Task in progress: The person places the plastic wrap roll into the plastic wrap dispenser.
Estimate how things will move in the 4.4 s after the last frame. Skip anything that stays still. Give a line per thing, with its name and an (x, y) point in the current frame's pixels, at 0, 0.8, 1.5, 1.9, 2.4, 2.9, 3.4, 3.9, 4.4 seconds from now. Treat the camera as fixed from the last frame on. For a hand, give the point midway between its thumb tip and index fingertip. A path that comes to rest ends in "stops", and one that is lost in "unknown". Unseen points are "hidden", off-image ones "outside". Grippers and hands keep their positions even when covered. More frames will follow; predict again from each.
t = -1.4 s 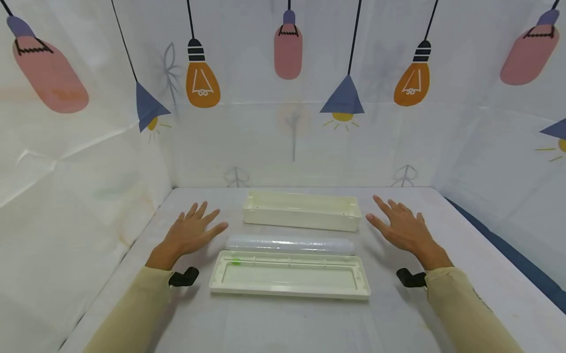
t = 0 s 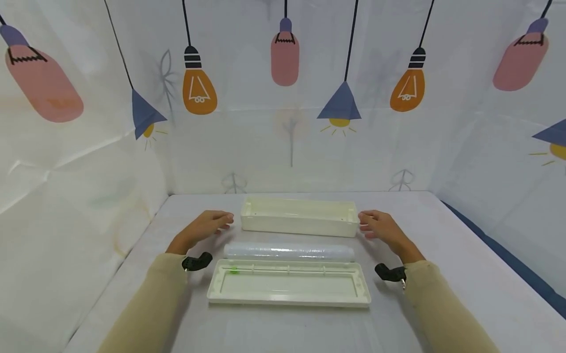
cream plastic dispenser box: (300, 217) (299, 217) (299, 217) (299, 217) (295, 217) (294, 219) (292, 223) stops
left hand: (231, 218) (237, 212) (241, 210) (241, 210) (237, 211) (233, 214) (230, 219) (228, 222) (227, 231)
right hand: (363, 216) (358, 218) (358, 217) (357, 217) (355, 216) (354, 218) (350, 221) (349, 222) (356, 226)

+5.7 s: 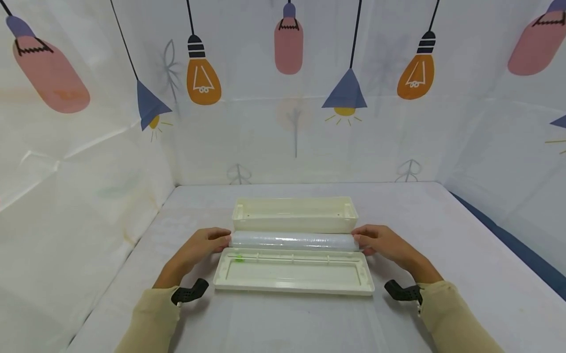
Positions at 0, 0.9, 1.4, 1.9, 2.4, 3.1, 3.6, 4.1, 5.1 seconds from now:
plastic wrap roll: (294, 241) (294, 241) (293, 240) (294, 232) (294, 229) (295, 224) (297, 217) (297, 209) (295, 201)
left hand: (229, 237) (233, 239) (232, 235) (232, 229) (231, 224) (232, 220) (235, 213) (236, 208) (235, 200)
right hand: (354, 238) (352, 243) (353, 240) (356, 231) (355, 228) (357, 223) (358, 217) (358, 208) (354, 199)

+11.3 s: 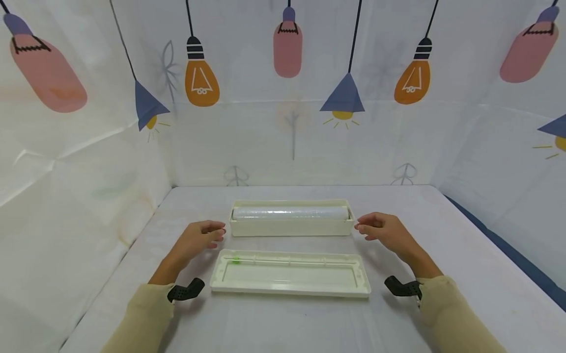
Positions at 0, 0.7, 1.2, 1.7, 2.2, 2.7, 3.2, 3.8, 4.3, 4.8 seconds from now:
cream dispenser lid with green label: (290, 274) (290, 274) (290, 273) (292, 266) (291, 255) (288, 252) (290, 242) (293, 236) (294, 231) (292, 226)
left hand: (222, 231) (230, 251) (232, 253) (232, 247) (232, 238) (228, 229) (223, 223) (225, 223) (225, 220) (223, 218)
right hand: (361, 227) (357, 253) (356, 261) (356, 251) (358, 241) (354, 243) (357, 233) (363, 224) stops

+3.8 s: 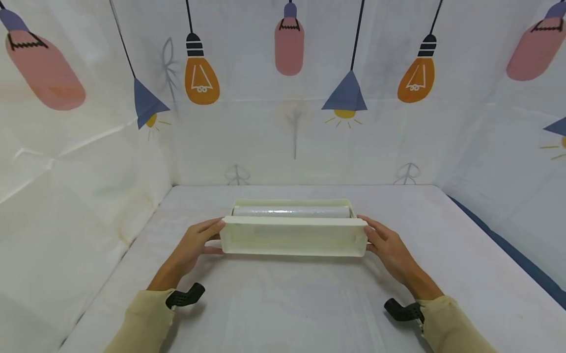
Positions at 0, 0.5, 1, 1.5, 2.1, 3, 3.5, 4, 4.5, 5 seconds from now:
cream dispenser lid with green label: (294, 236) (295, 231) (293, 226) (296, 214) (296, 207) (295, 205) stops
left hand: (225, 223) (225, 220) (223, 218) (224, 209) (225, 207) (227, 203) (230, 206) (230, 209) (233, 213) (232, 215)
right hand: (366, 224) (368, 223) (366, 222) (370, 210) (369, 203) (364, 201) (361, 205) (358, 208) (353, 210) (351, 210)

